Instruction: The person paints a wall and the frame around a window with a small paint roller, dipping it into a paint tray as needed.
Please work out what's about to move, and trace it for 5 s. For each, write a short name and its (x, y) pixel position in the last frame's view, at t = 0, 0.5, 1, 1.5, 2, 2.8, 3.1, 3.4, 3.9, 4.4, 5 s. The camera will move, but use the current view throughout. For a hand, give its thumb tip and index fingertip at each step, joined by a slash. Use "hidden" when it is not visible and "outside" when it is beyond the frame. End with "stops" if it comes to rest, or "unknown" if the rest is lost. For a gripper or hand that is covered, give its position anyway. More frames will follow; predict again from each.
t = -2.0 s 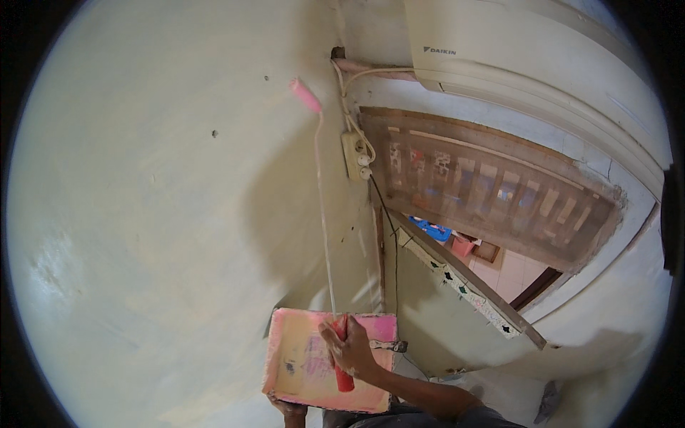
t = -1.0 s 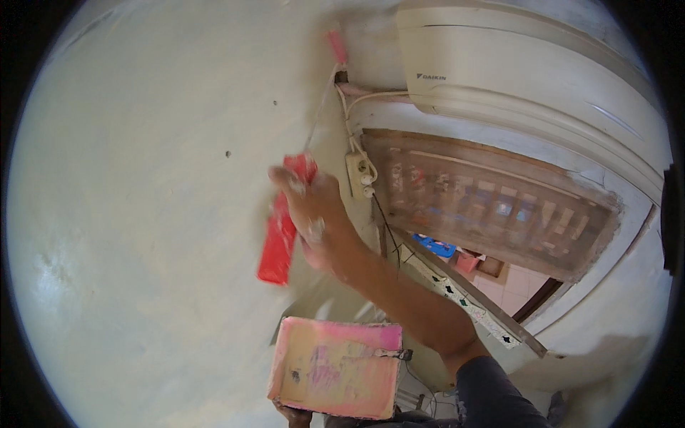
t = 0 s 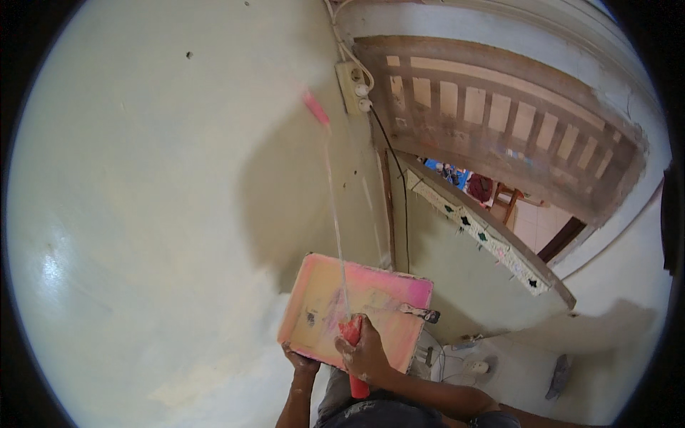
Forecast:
long pink paint roller with red handle: (339, 246) (331, 265) (334, 257) (313, 237) (354, 249) (368, 242) (369, 249) (426, 272) (440, 336) (402, 345) (465, 349)
pink paint tray with brush: (355, 316) (358, 335) (360, 334) (362, 334) (361, 333) (362, 333) (365, 333) (369, 334) (365, 333) (359, 334) (359, 334)
left hand: (287, 339)/(300, 322) (291, 345)/(309, 332) (300, 347)/(311, 333) (303, 347)/(316, 334) (303, 347)/(315, 335) (300, 346)/(314, 334) (300, 345)/(313, 333) (300, 343)/(314, 332) (298, 342)/(314, 331) (295, 344)/(310, 333) (294, 346)/(309, 335)
right hand: (339, 337)/(347, 325) (327, 318)/(331, 307) (337, 315)/(339, 296) (320, 288)/(327, 278) (356, 326)/(363, 306) (364, 300)/(371, 292) (371, 312)/(376, 301) (438, 361)/(450, 342) (513, 377)/(520, 367) (482, 366)/(484, 354) (563, 352)/(565, 350)

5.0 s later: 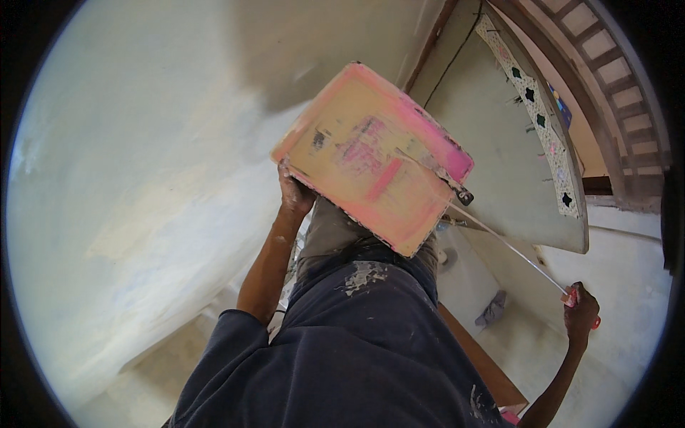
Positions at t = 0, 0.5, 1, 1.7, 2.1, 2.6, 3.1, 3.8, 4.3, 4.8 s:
long pink paint roller with red handle: (482, 228) (452, 214) (429, 201) (464, 225) (450, 172) (468, 89) (469, 47) (482, 37) (462, 51) (484, 28)
right hand: (570, 293)/(573, 293) (542, 269)/(545, 269) (508, 259)/(513, 246) (544, 297)/(550, 294) (476, 301)/(488, 288) (453, 154)/(458, 145) (455, 86)/(463, 89) (465, 66)/(471, 74) (445, 105)/(458, 102) (469, 57)/(472, 62)

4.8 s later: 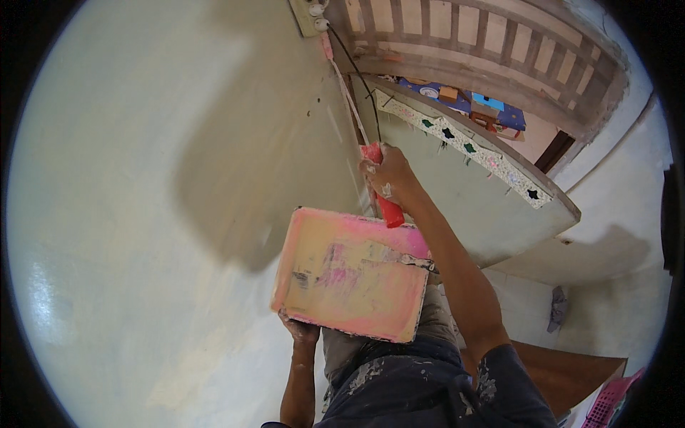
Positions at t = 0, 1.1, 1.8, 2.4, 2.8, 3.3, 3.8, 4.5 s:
long pink paint roller with red handle: (361, 126) (352, 161) (335, 222) (343, 204) (363, 158) (355, 162) (348, 157) (330, 203)
right hand: (363, 163)/(370, 162) (354, 215)/(367, 199) (353, 294)/(365, 263) (354, 266)/(368, 235) (370, 212)/(380, 193) (369, 225)/(383, 194) (355, 227)/(369, 197) (347, 287)/(367, 244)

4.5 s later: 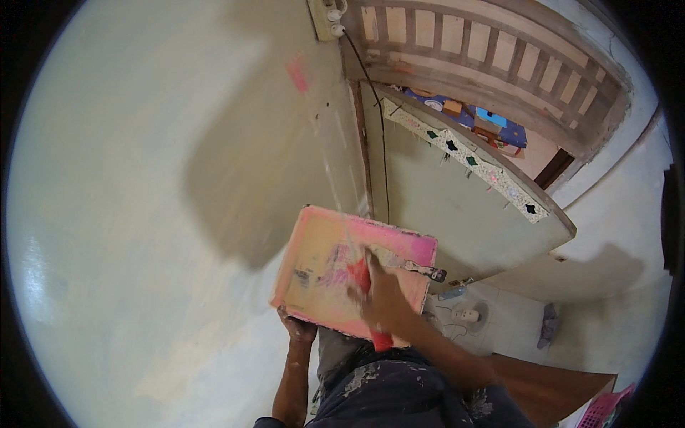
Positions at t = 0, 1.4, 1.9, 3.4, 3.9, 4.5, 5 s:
long pink paint roller with red handle: (337, 203) (369, 142) (380, 98) (329, 193) (388, 153) (364, 65) (376, 132)
right hand: (349, 286)/(370, 246) (387, 204)/(393, 196) (391, 152)/(399, 154) (376, 316)/(392, 263) (453, 240)/(461, 219) (428, 148)/(433, 129) (448, 193)/(450, 178)

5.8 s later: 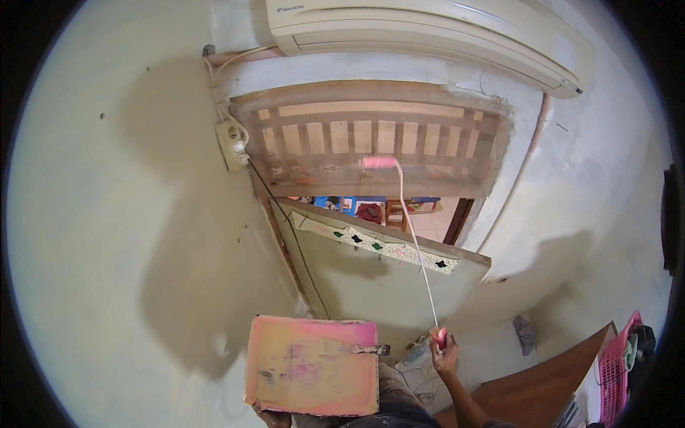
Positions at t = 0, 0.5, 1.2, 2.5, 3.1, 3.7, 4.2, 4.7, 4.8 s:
long pink paint roller with red handle: (416, 244) (434, 200) (422, 167) (410, 295) (357, 372) (399, 364) (373, 347) (380, 377) (376, 376)
right hand: (433, 340)/(441, 338) (424, 288)/(433, 280) (412, 254)/(427, 242) (481, 357)/(481, 350) (460, 371)/(451, 355) (508, 346)/(499, 335) (476, 347)/(472, 329) (482, 381)/(476, 371) (474, 386)/(469, 377)

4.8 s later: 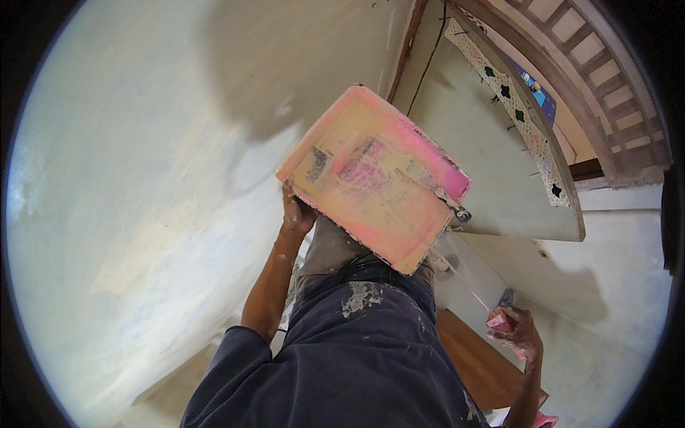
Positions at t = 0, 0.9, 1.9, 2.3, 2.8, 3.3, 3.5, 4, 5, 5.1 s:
long pink paint roller with red handle: (425, 238) (424, 225) (425, 234) (437, 255) (453, 196) (577, 167) (596, 150) (606, 108) (596, 90) (598, 83)
right hand: (492, 333)/(495, 319) (500, 317)/(510, 301) (487, 317)/(495, 309) (495, 346)/(506, 334) (465, 324)/(477, 318) (520, 245)/(511, 244) (549, 209)/(538, 209) (569, 157)/(557, 156) (559, 138)/(549, 140) (563, 129)/(552, 133)

